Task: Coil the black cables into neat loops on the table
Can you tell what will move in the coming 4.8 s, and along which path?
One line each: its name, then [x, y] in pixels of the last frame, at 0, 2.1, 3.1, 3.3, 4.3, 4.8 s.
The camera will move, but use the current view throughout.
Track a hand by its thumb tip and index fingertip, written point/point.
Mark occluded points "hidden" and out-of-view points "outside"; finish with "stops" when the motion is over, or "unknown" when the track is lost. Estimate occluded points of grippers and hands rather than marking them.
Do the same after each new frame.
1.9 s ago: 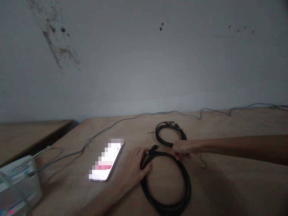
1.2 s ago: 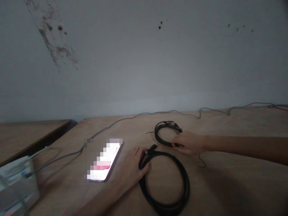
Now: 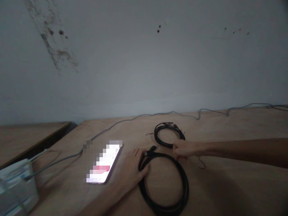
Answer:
large black HDMI cable coil: [163, 182] [164, 178] stops
left hand: [147, 166]/[150, 153] [145, 155]/[133, 167] [143, 154]/[134, 165] [143, 154]/[134, 165] [141, 151]/[131, 165] [137, 148]/[128, 164]
right hand: [176, 157]/[178, 161] [173, 155]/[175, 165] [172, 162]/[176, 156] [177, 163]/[179, 159] [173, 161]/[174, 157] [176, 160]/[173, 159]

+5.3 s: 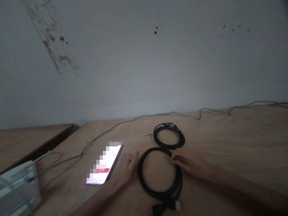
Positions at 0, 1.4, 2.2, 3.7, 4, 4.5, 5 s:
large black HDMI cable coil: [160, 175] [160, 175] [163, 181] [163, 176] stops
thin black twist tie: hidden [189, 152] [176, 150] [172, 152] [173, 153] [172, 154] [171, 156]
left hand: [139, 152]/[130, 167] [134, 159]/[136, 165] [146, 155]/[140, 165] [150, 152]/[146, 157] [149, 156]/[146, 159] stops
right hand: [174, 161]/[174, 164] [192, 151]/[202, 159] [179, 146]/[182, 154] [173, 145]/[181, 158] [174, 147]/[178, 159] [175, 152]/[174, 154] [173, 153]/[171, 155]

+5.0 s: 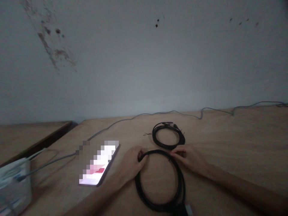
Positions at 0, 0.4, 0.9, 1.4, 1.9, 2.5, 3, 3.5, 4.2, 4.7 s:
right hand: [172, 154]/[169, 156] [171, 153]/[168, 154] [172, 153]/[168, 156] [168, 155]/[166, 156] [167, 157]/[167, 157] [166, 162]/[164, 163] [169, 157]/[167, 160] [169, 159]/[169, 162] [172, 160]/[168, 160] [174, 157]/[169, 163]

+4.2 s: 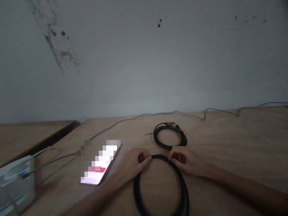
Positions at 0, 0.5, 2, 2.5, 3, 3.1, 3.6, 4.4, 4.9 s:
large black HDMI cable coil: [161, 187] [161, 187] [162, 187] [162, 187] [162, 186] [162, 186] [162, 186] [153, 183] [141, 172]
thin black twist tie: [169, 160] hidden hidden hidden hidden hidden hidden [161, 154] [129, 150]
left hand: [151, 157]/[143, 163] [151, 157]/[144, 162] [151, 157]/[144, 162] [151, 156]/[144, 163] [151, 157]/[144, 163] [151, 157]/[143, 163] [150, 157]/[143, 163] [141, 157]/[135, 164] [127, 174]/[122, 180]
right hand: [174, 161]/[170, 162] [176, 158]/[170, 164] [177, 160]/[171, 162] [170, 153]/[176, 163] [171, 157]/[174, 160] [173, 157]/[173, 161] [172, 159]/[176, 157] [176, 144]/[184, 153] [177, 141]/[186, 152]

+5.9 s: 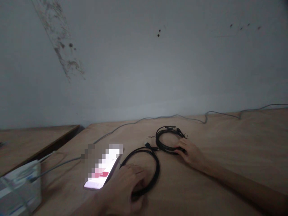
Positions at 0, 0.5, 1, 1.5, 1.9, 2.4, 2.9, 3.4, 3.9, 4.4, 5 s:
large black HDMI cable coil: [139, 172] [140, 162] [136, 163] [148, 167] [149, 169] [156, 160] [163, 151] [170, 140] [170, 141] [166, 169] [166, 176]
left hand: [146, 199]/[144, 190] [146, 177]/[146, 177] [142, 176]/[147, 174] [159, 184]/[157, 179] [128, 150]/[132, 150] [123, 148]/[128, 148] [123, 149]/[126, 144] [137, 154]/[138, 150] [138, 156]/[140, 152] [132, 153]/[138, 153] [141, 159]/[145, 159]
right hand: [175, 150]/[174, 150] [175, 153]/[172, 150] [177, 147]/[174, 145] [178, 169]/[169, 164] [166, 175]/[163, 176] unknown

